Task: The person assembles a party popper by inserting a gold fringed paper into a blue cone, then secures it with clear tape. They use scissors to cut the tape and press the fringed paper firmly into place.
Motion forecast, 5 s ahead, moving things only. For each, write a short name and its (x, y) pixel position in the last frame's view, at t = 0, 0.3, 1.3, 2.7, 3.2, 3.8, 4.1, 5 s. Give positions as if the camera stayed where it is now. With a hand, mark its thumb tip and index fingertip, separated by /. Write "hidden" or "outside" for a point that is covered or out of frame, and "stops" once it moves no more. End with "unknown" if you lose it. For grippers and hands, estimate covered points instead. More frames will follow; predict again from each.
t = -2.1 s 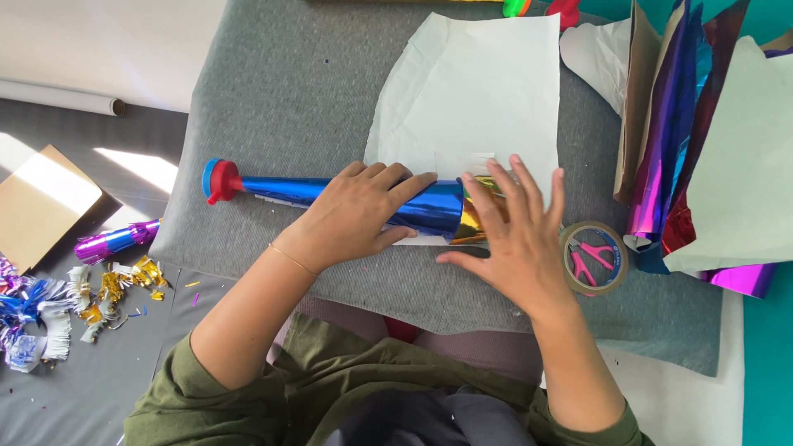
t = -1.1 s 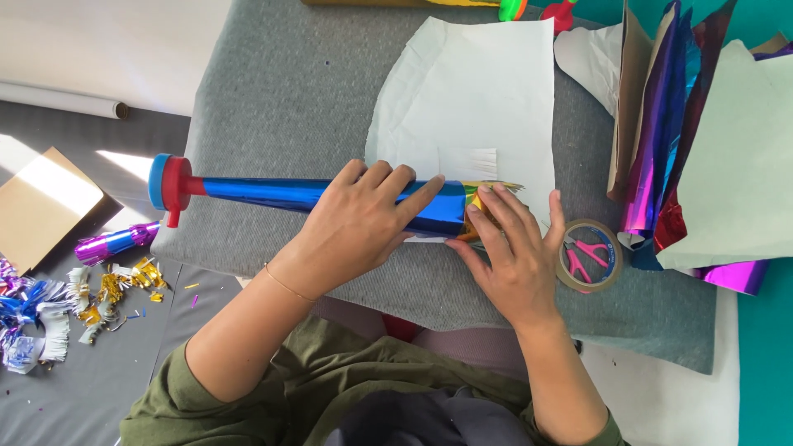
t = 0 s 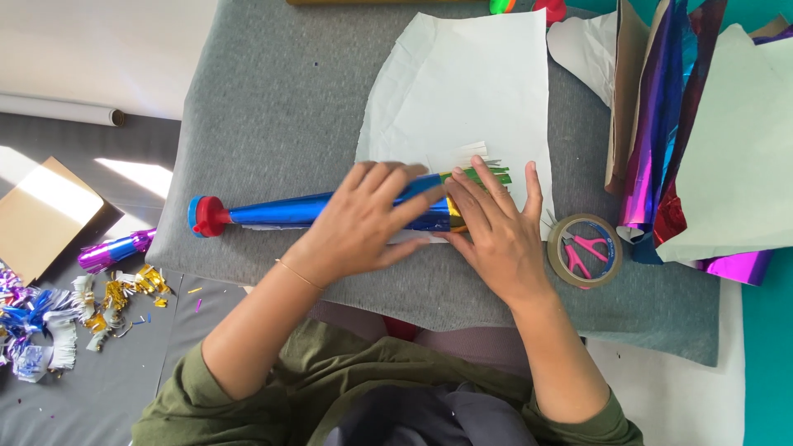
blue foil cone horn with red mouthpiece: (325, 211) (335, 208) (344, 218) stops
roll of clear tape: (585, 250) (585, 250) (560, 278) (568, 301) (569, 312) (568, 313) (566, 299) (555, 264)
pink-handled scissors: (577, 249) (577, 249) (577, 249) (577, 256) (632, 317) (624, 312) (643, 307) (621, 272)
left hand: (428, 244)/(443, 194) (449, 230)/(454, 214) (536, 272)/(543, 234) (558, 316)/(562, 260) (554, 327)/(574, 274) (552, 334)/(574, 276) (545, 325)/(579, 249) (553, 311)/(563, 247)
right hand: (434, 230)/(445, 182) (432, 235)/(451, 179) (532, 321)/(550, 311) (584, 277)/(590, 260) (633, 358)/(628, 296) (630, 326)/(612, 296) (635, 329)/(636, 292) (630, 271)/(623, 260)

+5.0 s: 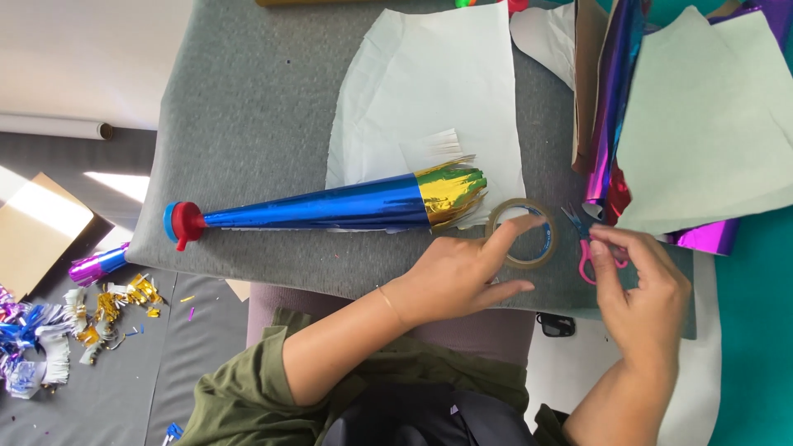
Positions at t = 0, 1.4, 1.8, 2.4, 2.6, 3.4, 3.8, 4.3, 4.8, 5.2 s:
blue foil cone horn with red mouthpiece: (322, 209) (328, 228) (337, 232) (343, 224) (340, 222) (338, 230) (332, 234) (330, 236) (344, 250) (347, 256)
gold fringed foil strip: (450, 193) (469, 166) (455, 154) (420, 152) (387, 134) (400, 150) (412, 162) (419, 166) (396, 137) (396, 145)
left hand: (529, 287)/(534, 223) (410, 219)/(427, 145) (421, 225)/(397, 125) (390, 194)/(375, 138) (368, 176)/(356, 131) (403, 204)/(342, 137) (411, 216)/(347, 143) (412, 214)/(350, 148) (372, 185)/(355, 147) (367, 170)/(380, 164)
right hand: (600, 244)/(595, 234) (443, 214)/(465, 198) (442, 200)/(518, 157) (412, 204)/(501, 126) (448, 221)/(515, 188) (421, 212)/(413, 218) (426, 215)/(418, 217) (422, 217)/(419, 219) (422, 213)/(411, 183) (455, 196)/(435, 197)

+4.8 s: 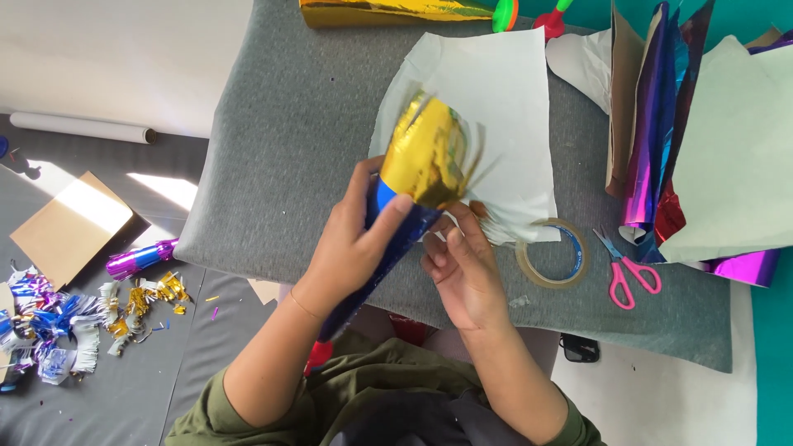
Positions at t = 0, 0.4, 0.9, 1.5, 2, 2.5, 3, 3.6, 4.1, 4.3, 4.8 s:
blue foil cone horn with red mouthpiece: (374, 260) (376, 266) (377, 271) (379, 279) (385, 276) (385, 281) (391, 284) (397, 287) (397, 287) (398, 287) (338, 209)
gold fringed foil strip: (430, 155) (430, 163) (427, 166) (425, 180) (435, 181) (425, 187) (450, 197) (440, 192) (447, 193) (451, 193) (487, 170)
left hand: (407, 200)/(391, 163) (406, 186)/(412, 180) (392, 182)/(422, 193) (403, 232)/(426, 217) (395, 218)/(434, 216) (384, 211)/(435, 233) (431, 228)/(435, 210) (441, 228)/(428, 218) (447, 240)/(426, 211) (452, 241)/(427, 212) (453, 214)/(437, 151)
right hand: (453, 229)/(441, 199) (485, 214)/(464, 214) (481, 210)/(475, 221) (456, 216)/(445, 224) (463, 213)/(457, 220) (453, 217)/(447, 216) (505, 212)/(502, 212) (484, 216)/(480, 221) (470, 222)/(474, 205) (474, 224)/(476, 203) (531, 227)/(525, 211)

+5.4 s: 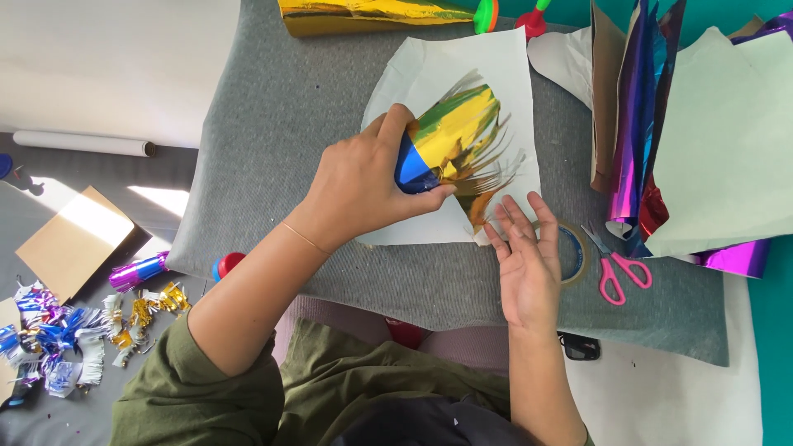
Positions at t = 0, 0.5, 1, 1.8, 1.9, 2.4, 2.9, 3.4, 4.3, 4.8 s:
blue foil cone horn with red mouthpiece: (359, 198) (362, 191) (384, 242) (417, 267) (417, 268) (418, 267) (411, 263) (409, 262) (415, 270) (417, 278)
gold fringed foil strip: (458, 139) (455, 127) (461, 143) (472, 171) (472, 171) (472, 171) (473, 172) (466, 170) stops
left hand: (447, 197)/(410, 133) (452, 182)/(406, 129) (457, 215)/(424, 145) (462, 237)/(420, 159) (463, 239)/(419, 159) (461, 239)/(418, 161) (457, 237)/(413, 160) (462, 234)/(411, 160) (477, 236)/(424, 163) (479, 247)/(439, 176)
right hand: (516, 231)/(532, 196) (489, 233)/(509, 211) (451, 231)/(464, 194) (484, 211)/(493, 192) (483, 209)/(491, 187) (485, 211)/(492, 187) (493, 213)/(498, 197) (482, 210)/(488, 201) (487, 204)/(510, 185) (481, 213)/(492, 187)

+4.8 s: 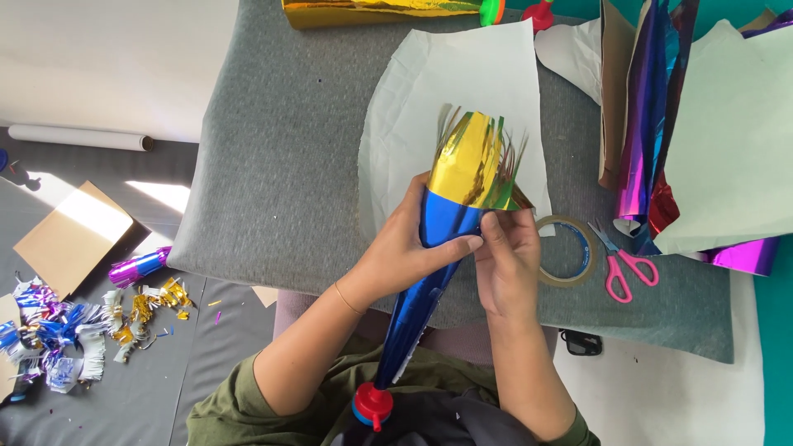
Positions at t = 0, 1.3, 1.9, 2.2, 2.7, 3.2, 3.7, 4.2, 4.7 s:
blue foil cone horn with red mouthpiece: (424, 279) (366, 182) (374, 204) (372, 184) (369, 190) (380, 195) stops
gold fringed foil strip: (475, 166) (488, 174) (493, 201) stops
roll of clear tape: (560, 250) (560, 250) (558, 252) (593, 250) (598, 261) (494, 277) (468, 276) (470, 294) (469, 291)
left hand: (486, 247)/(445, 174) (424, 177)/(421, 149) (423, 234)/(424, 218) (418, 232)/(424, 212) (425, 235)/(429, 215) (490, 322)/(507, 299) (454, 331)/(465, 315) (450, 341)/(466, 342) (458, 334)/(464, 341)
right hand: (487, 212)/(498, 185) (469, 336)/(452, 311) (563, 291)/(566, 275) (586, 283)/(589, 280) (585, 298)/(592, 293) (500, 315)/(497, 310) (468, 343)/(463, 312) (484, 297)/(500, 278) (471, 296)/(483, 296)

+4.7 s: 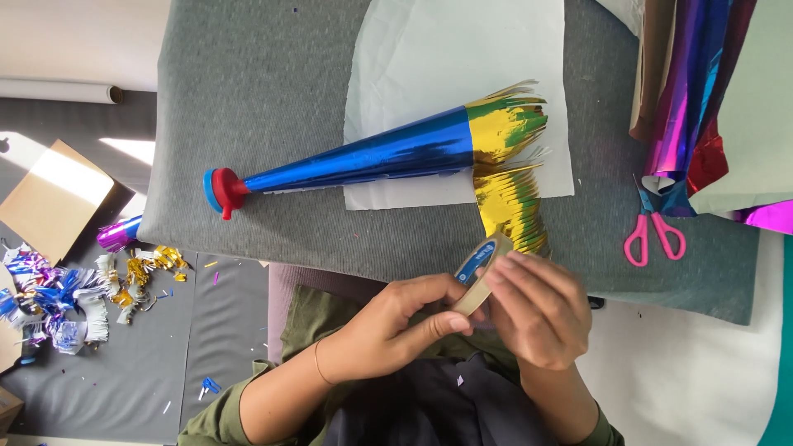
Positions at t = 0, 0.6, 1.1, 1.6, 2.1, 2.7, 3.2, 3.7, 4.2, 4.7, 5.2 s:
roll of clear tape: (478, 275) (469, 273) (470, 274) (467, 276) (470, 276) (468, 277) (476, 269) (449, 273) (426, 289) (435, 286) (438, 286)
left hand: (465, 321)/(470, 324) (458, 309)/(463, 312) (459, 311)/(468, 311) (463, 325)/(471, 298) (463, 336)/(469, 306) (462, 336)/(467, 315) (459, 313)/(468, 312) (446, 289)/(456, 295) (432, 281)/(413, 302) (416, 254)/(398, 284) (450, 276)/(425, 298)
right hand: (478, 273)/(493, 275) (479, 269)/(485, 269) (477, 270)/(484, 271) (485, 262)/(483, 265) (494, 242)/(493, 249) (492, 248)/(490, 253) (499, 241)/(500, 248) (473, 259)/(477, 262) (458, 302)/(434, 319) (467, 310)/(432, 318) (462, 301)/(429, 311)

